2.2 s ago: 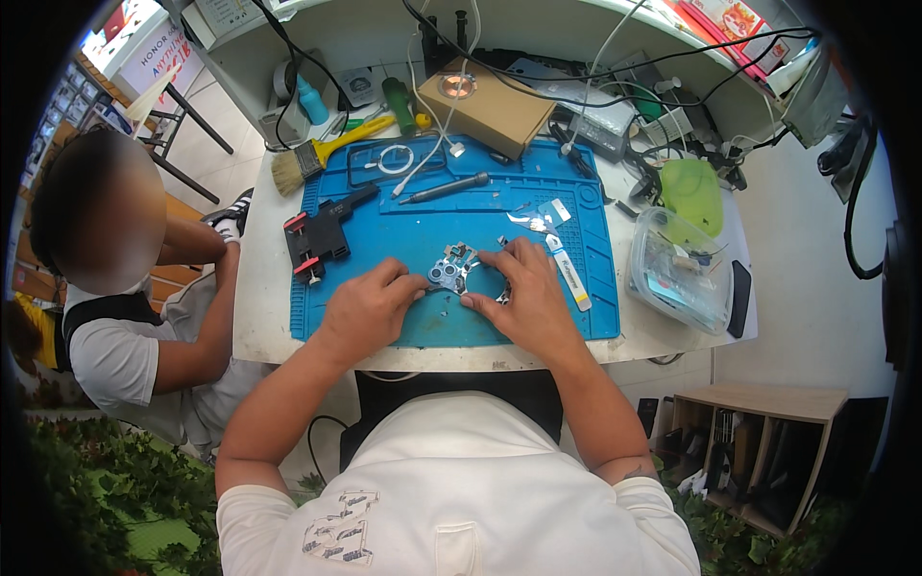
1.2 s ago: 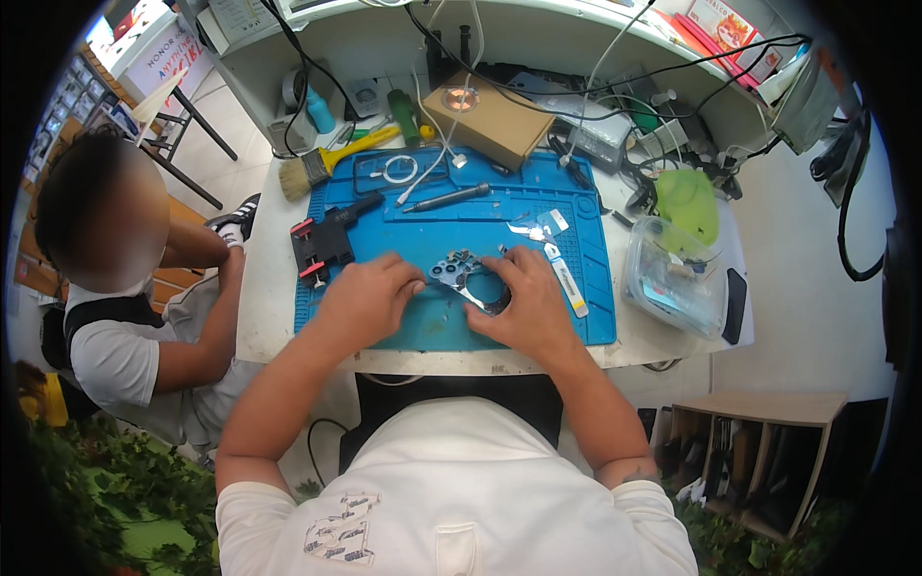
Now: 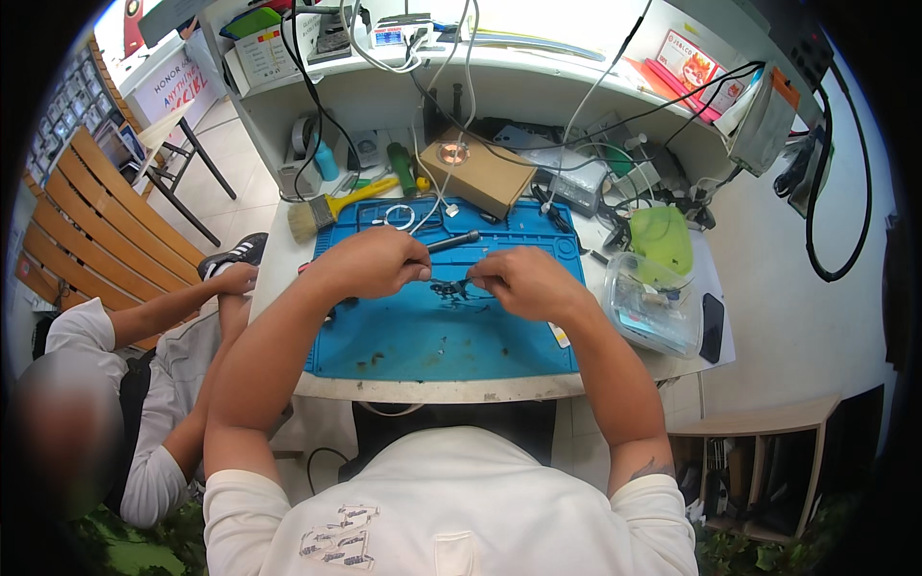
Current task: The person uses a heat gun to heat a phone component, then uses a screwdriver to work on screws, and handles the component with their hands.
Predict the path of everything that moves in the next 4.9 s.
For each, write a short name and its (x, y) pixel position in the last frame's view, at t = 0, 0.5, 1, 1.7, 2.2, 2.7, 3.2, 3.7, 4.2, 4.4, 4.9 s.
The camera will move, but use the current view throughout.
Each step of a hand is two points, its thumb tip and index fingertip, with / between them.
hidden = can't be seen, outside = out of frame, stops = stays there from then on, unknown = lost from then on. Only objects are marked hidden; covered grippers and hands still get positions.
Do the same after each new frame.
metal phone midframe with camera holes: (470, 289) (469, 286) (464, 316) stops
slim metal craft knife: (395, 276) (395, 276) (389, 316) (386, 324) (389, 325) (390, 324) (391, 320) (391, 316) stops
left hand: (425, 278)/(422, 272) (421, 279)/(420, 271) (417, 327)/(415, 320) stops
right hand: (482, 284)/(473, 280) (484, 292)/(470, 283) (456, 336)/(466, 300) stops

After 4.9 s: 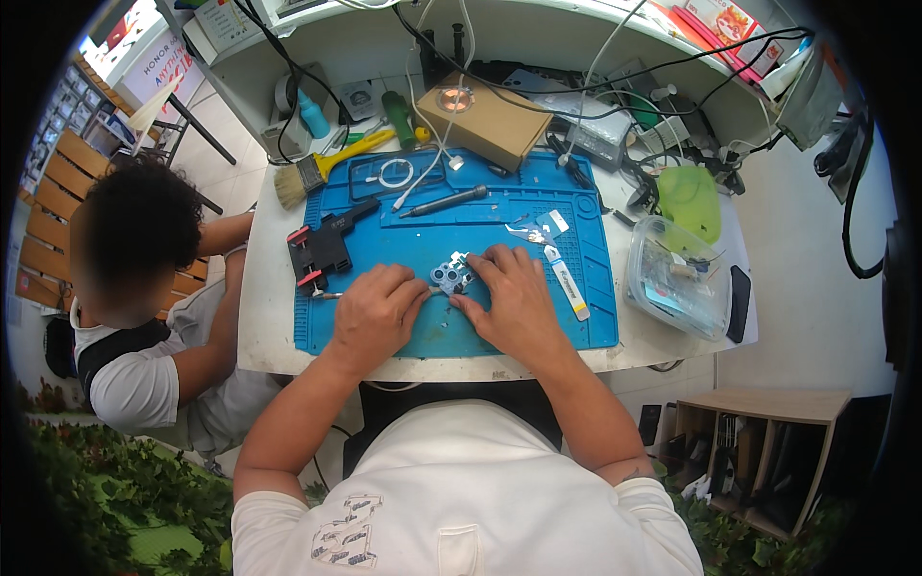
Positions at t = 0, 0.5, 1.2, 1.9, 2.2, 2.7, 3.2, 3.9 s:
metal phone midframe with camera holes: (470, 282) (470, 282) (470, 282) (476, 279) (487, 272) (490, 261) stops
slim metal craft knife: (379, 292) (378, 292) (379, 293) (367, 278) (405, 311) stops
dark gray precision screwdriver: (447, 202) (447, 202) (447, 202) (447, 202) (448, 201) (422, 183) (447, 218) (455, 230)
left hand: (422, 296)/(421, 287) (423, 296)/(421, 288) (417, 292)/(415, 283) (395, 272)/(395, 259) (440, 207)/(442, 187) (427, 163)/(440, 162) (438, 169)/(446, 214) (451, 186)/(455, 223)
right hand: (458, 302)/(472, 260) (459, 302)/(472, 261) (460, 300)/(473, 260) (465, 295)/(482, 248) (474, 288)/(491, 245) (476, 275)/(491, 235) stops

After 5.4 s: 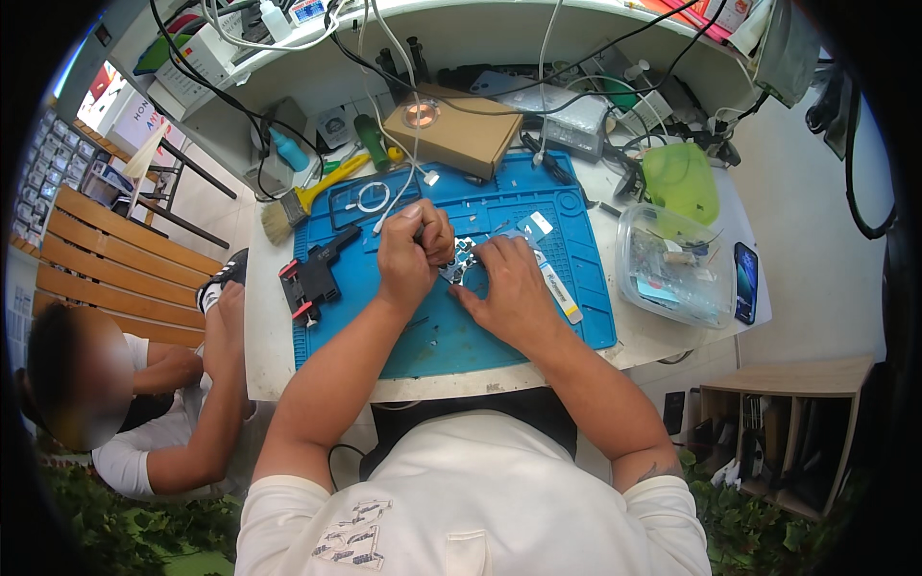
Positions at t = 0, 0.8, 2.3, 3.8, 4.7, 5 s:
dark gray precision screwdriver: (428, 251) (436, 250) (433, 255) (423, 249) (409, 250) (408, 251)
left hand: (413, 207)/(422, 242) (460, 213)/(448, 252) (455, 219)/(441, 254) (439, 210)/(424, 245) (391, 203)/(402, 248) (387, 206)/(398, 251)

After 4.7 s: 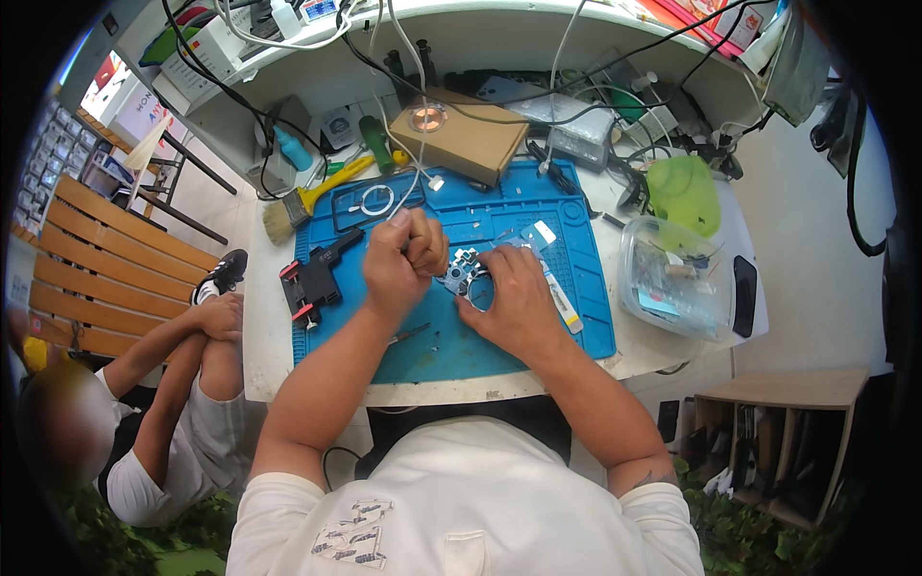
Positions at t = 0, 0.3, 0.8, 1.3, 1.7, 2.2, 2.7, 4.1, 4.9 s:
left hand: (397, 208)/(407, 254) (393, 210)/(403, 256) (378, 201)/(396, 246) (389, 204)/(400, 248) (414, 212)/(416, 255) (418, 214)/(418, 255) (427, 213)/(427, 255) (447, 231)/(442, 267) (394, 212)/(401, 253)

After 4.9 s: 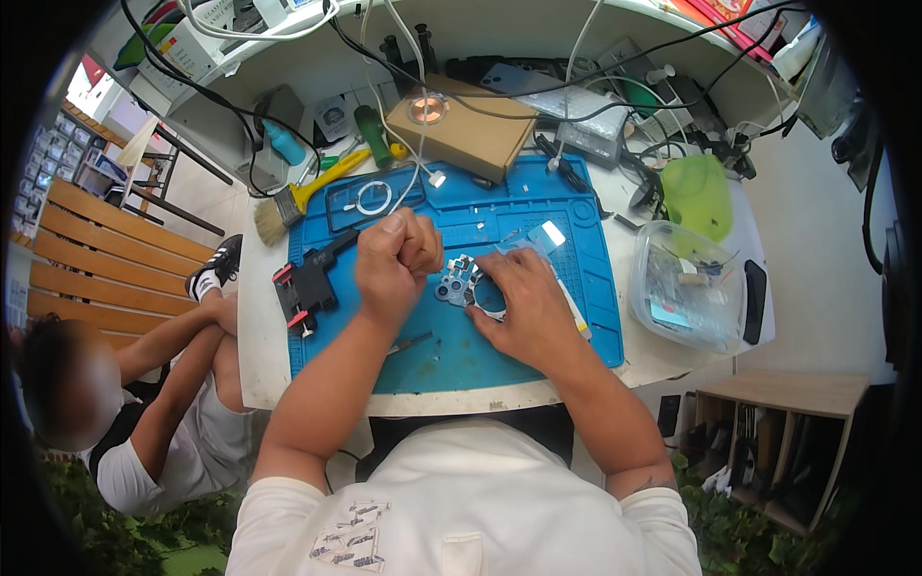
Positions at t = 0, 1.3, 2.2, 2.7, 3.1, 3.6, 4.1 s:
dark gray precision screwdriver: (409, 252) (428, 261) (369, 242) (400, 246) (400, 242) (402, 234) (407, 231)
left hand: (391, 215)/(399, 259) (428, 225)/(423, 269) (330, 198)/(356, 245) (435, 266)/(432, 262) (436, 263)/(432, 266) (449, 258)/(454, 250) (447, 252)/(447, 249)
right hand: (478, 310)/(482, 262) (476, 313)/(482, 272) (476, 314)/(480, 269) (480, 303)/(487, 258) (475, 304)/(483, 258) (515, 256)/(468, 260) (492, 256)/(481, 272)

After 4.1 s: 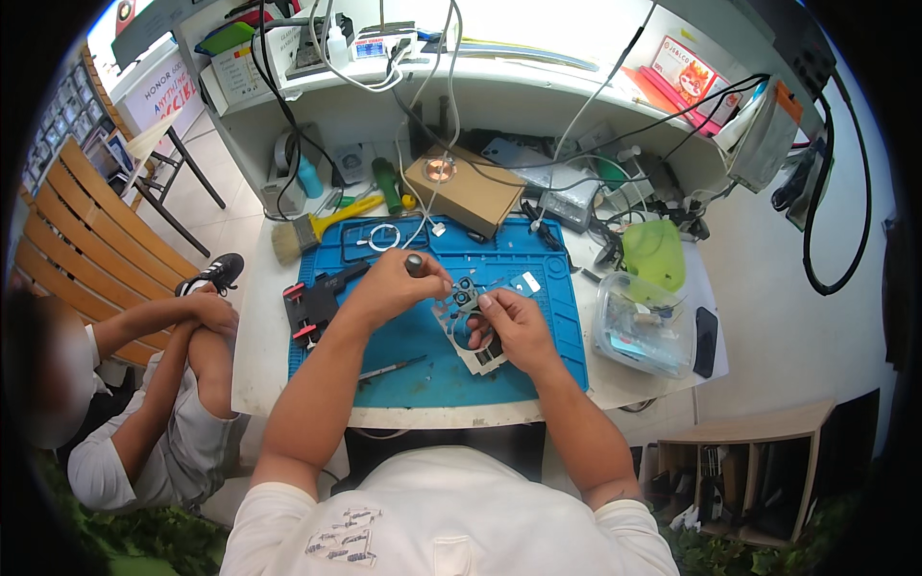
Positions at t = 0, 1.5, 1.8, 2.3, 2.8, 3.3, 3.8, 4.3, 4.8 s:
dark gray precision screwdriver: (413, 268) (417, 280) (427, 287) (417, 280) (416, 277) (416, 275) (412, 271) stops

